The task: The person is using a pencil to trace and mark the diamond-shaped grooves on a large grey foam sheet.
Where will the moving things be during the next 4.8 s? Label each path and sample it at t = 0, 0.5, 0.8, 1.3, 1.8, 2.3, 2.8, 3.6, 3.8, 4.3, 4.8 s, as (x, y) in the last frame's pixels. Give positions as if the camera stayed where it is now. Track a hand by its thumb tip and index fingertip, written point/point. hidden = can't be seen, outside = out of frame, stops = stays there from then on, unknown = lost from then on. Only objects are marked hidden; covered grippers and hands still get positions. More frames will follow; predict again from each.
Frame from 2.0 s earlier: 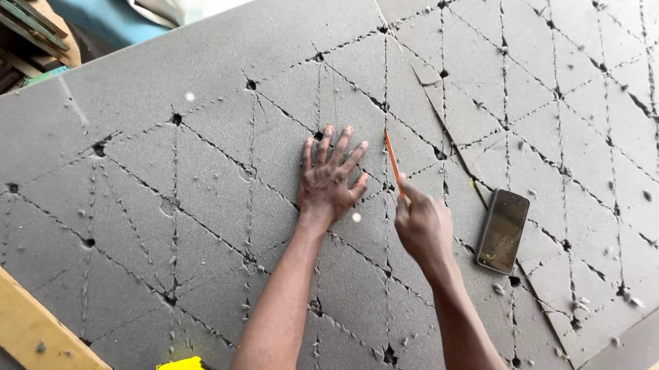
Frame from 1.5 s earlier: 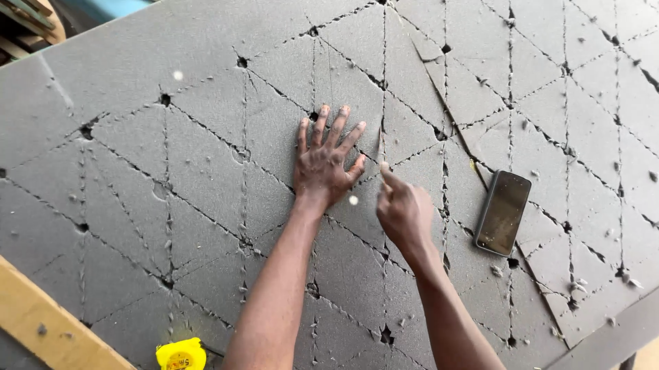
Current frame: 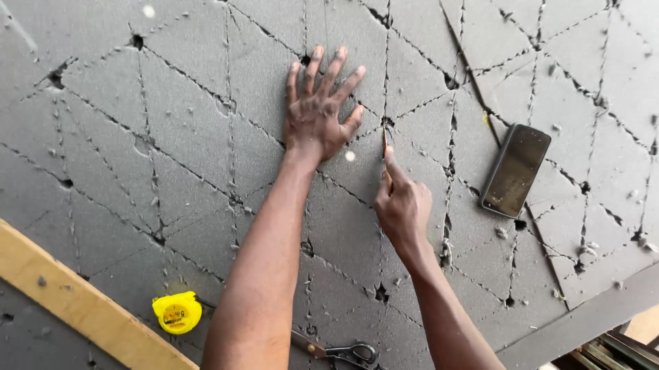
thin orange saw blade: (386, 162) (389, 189) (393, 206) (391, 241) (389, 274) (389, 305) (389, 315) (394, 346) (390, 343) outside outside
left hand: (362, 108)/(361, 66) (362, 123)/(352, 81) (374, 212)/(369, 176) (373, 218)/(369, 183) (382, 266)/(372, 231) (378, 273)/(369, 237) (376, 277)/(369, 243) (379, 295)/(373, 259) (377, 292)/(373, 261) stops
right hand: (386, 175)/(391, 148) (394, 229)/(396, 200) (397, 236)/(396, 210) (391, 273)/(387, 250) (392, 298)/(388, 270) (391, 341)/(385, 309) (390, 343)/(386, 311) outside/(386, 346) outside/(386, 347) outside outside

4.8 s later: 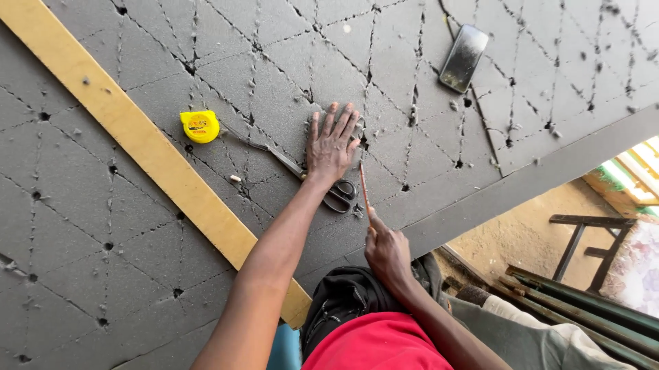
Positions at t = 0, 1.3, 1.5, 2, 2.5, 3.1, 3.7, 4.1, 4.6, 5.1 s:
thin orange saw blade: (366, 195) (365, 212) (361, 217) (357, 215) (359, 236) (358, 234) (375, 150) (372, 150) (320, 161) (367, 145)
black-handled scissors: (326, 190) (326, 190) (326, 190) (326, 190) (326, 190) (326, 190) (326, 190) (326, 190) (303, 185) (287, 189)
left hand: (359, 139)/(355, 112) (247, 265)/(217, 249) (243, 265)/(214, 248) (243, 266)/(215, 247) (243, 264)/(216, 247) (243, 266)/(215, 249) (240, 269)/(211, 252) (240, 262)/(209, 245) (310, 199)/(306, 178) (288, 202)/(282, 186)
right hand: (371, 232)/(367, 208) (366, 242)/(363, 218) (363, 252)/(363, 231) (359, 247)/(359, 227) (361, 270)/(362, 248) (358, 264)/(354, 244) (367, 194)/(357, 188) (364, 192)/(358, 189) (340, 205)/(335, 202) (374, 189)/(366, 188)

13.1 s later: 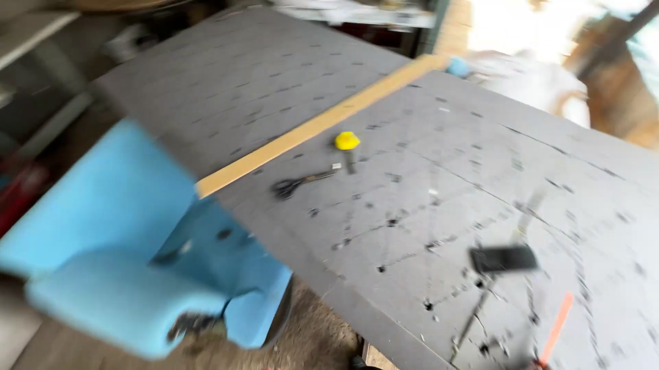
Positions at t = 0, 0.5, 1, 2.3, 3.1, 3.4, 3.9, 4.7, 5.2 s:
thin orange saw blade: hidden (518, 340) (481, 326) (555, 347) (520, 213) (523, 224) (496, 175) (492, 125) (493, 114)
black-handled scissors: (303, 181) (303, 181) (305, 178) hidden (325, 171) stops

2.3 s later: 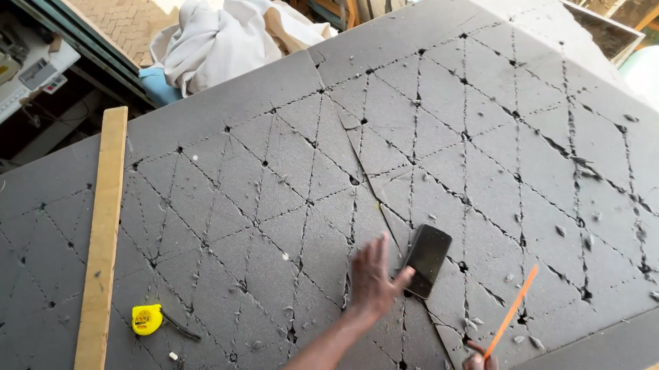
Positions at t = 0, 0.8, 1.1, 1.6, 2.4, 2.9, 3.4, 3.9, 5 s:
thin orange saw blade: (511, 311) (376, 206) (388, 207) (327, 192) (266, 142) (254, 135) (267, 141) (262, 154) (264, 170)
left hand: (412, 267)/(385, 232) (299, 230)/(301, 207) (296, 256)/(286, 215) (200, 259)/(198, 234) stops
right hand: (480, 345)/(468, 341) (356, 250)/(362, 262) (364, 249)/(370, 259) (314, 231)/(316, 236) (258, 167)/(266, 153) (250, 150)/(245, 152) (259, 157)/(257, 155) (253, 173)/(251, 168) (249, 189)/(250, 182)

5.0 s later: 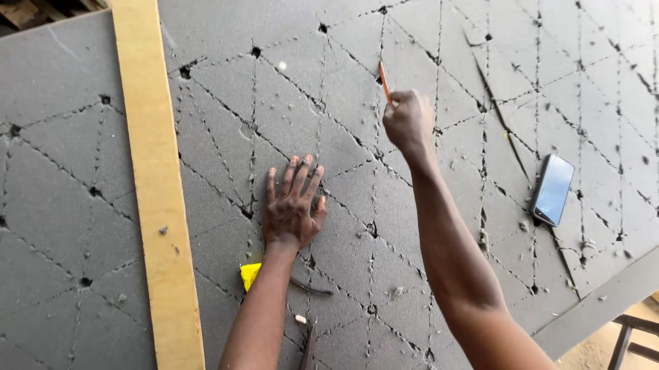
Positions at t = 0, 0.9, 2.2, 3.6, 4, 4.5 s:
thin orange saw blade: (386, 88) (385, 109) (383, 150) (385, 182) stops
right hand: (386, 110)/(380, 101) (388, 132)/(382, 122) (380, 179)/(383, 164) (417, 188)/(429, 168) (434, 173)/(427, 168) (372, 157)/(373, 143)

